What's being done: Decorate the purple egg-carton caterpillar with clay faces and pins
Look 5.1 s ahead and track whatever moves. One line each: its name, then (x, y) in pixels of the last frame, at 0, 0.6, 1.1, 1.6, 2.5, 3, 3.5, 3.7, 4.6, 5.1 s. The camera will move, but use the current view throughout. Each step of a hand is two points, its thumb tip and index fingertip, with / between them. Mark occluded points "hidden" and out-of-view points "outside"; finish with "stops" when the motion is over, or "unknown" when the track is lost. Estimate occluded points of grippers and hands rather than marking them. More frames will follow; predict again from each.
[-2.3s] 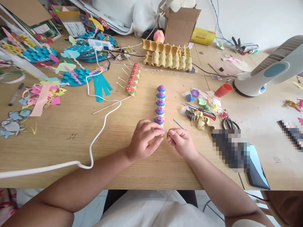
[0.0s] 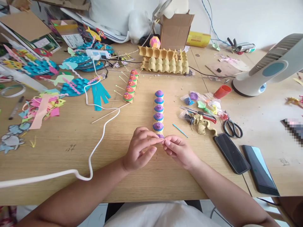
left hand: (155, 147)/(163, 141) (158, 151)/(166, 142) (151, 136)/(156, 130) (154, 108)/(157, 107) (159, 114)/(162, 114) (159, 114)/(162, 114) (166, 120)/(166, 118) stops
right hand: (165, 140)/(163, 143) (163, 142)/(164, 144) (169, 130)/(171, 135) (169, 114)/(170, 118) (169, 114)/(171, 124) (167, 115)/(166, 123) (167, 116)/(168, 126) (166, 116)/(166, 125) (167, 116)/(164, 124) (167, 117)/(166, 121)

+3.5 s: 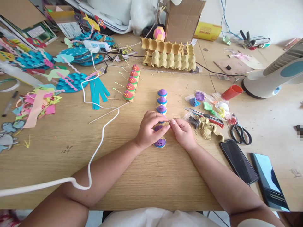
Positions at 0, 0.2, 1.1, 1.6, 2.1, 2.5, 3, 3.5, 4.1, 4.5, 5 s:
left hand: (169, 124)/(169, 122) (169, 123)/(168, 123) (168, 122)/(168, 123) (167, 122)/(170, 122) (168, 123)/(169, 122) (168, 122)/(168, 123) (168, 122)/(170, 123) (163, 118)/(167, 118) (167, 122)/(168, 120) (167, 121)/(167, 122) (164, 119)/(167, 119)
right hand: (170, 120)/(170, 131) (170, 120)/(169, 130) (170, 120)/(167, 128) (170, 122)/(169, 125) (171, 121)/(170, 129) (171, 121)/(169, 128) (171, 121)/(170, 126) (171, 120)/(169, 126) (171, 120)/(168, 128) (172, 119)/(166, 126) (170, 120)/(169, 123)

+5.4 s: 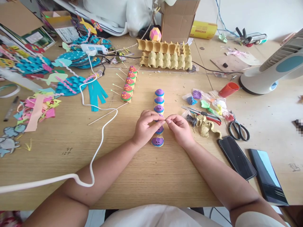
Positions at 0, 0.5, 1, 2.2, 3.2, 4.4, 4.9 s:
tiny black clay strip: (165, 119) (164, 119) (164, 120) hidden (159, 119) stops
left hand: (164, 121)/(164, 120) (163, 120)/(164, 118) (163, 120)/(163, 121) (163, 120)/(163, 120) (155, 112)/(156, 111) (154, 121)/(155, 111) (155, 120)/(154, 110)
right hand: (167, 119)/(167, 122) (166, 119)/(167, 122) (167, 119)/(166, 122) (165, 121)/(166, 123) (159, 121)/(162, 123) stops

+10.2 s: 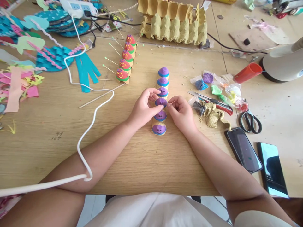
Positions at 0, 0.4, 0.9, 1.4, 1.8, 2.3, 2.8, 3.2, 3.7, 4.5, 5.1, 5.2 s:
left hand: (161, 106)/(159, 94) (158, 109)/(159, 94) (160, 109)/(160, 95) (160, 108)/(160, 95) (160, 107)/(160, 95) (159, 106)/(159, 94) (157, 100)/(158, 95) stops
right hand: (167, 104)/(169, 105) (168, 105)/(167, 102) (167, 106)/(163, 100) (167, 105)/(163, 100) (167, 105)/(163, 101) (168, 105)/(164, 100) (170, 105)/(168, 98) (167, 105)/(164, 101) stops

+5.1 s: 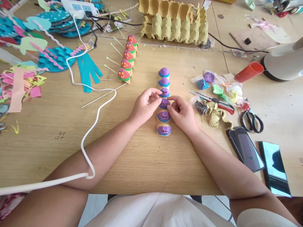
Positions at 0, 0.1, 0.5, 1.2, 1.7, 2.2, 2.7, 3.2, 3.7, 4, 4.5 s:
thin teal stick tool: hidden hidden hidden hidden (189, 120) (181, 111) (188, 99) (180, 101) (179, 101) (179, 101) (181, 100)
right hand: (168, 106)/(166, 100) (168, 107)/(166, 101) (168, 107)/(166, 101) (171, 103)/(169, 99) (186, 106)/(186, 106) (184, 114)/(184, 116) (182, 98)/(183, 98) (180, 96)/(176, 102) (176, 98)/(173, 103) (176, 98)/(174, 103) (181, 94)/(179, 101)

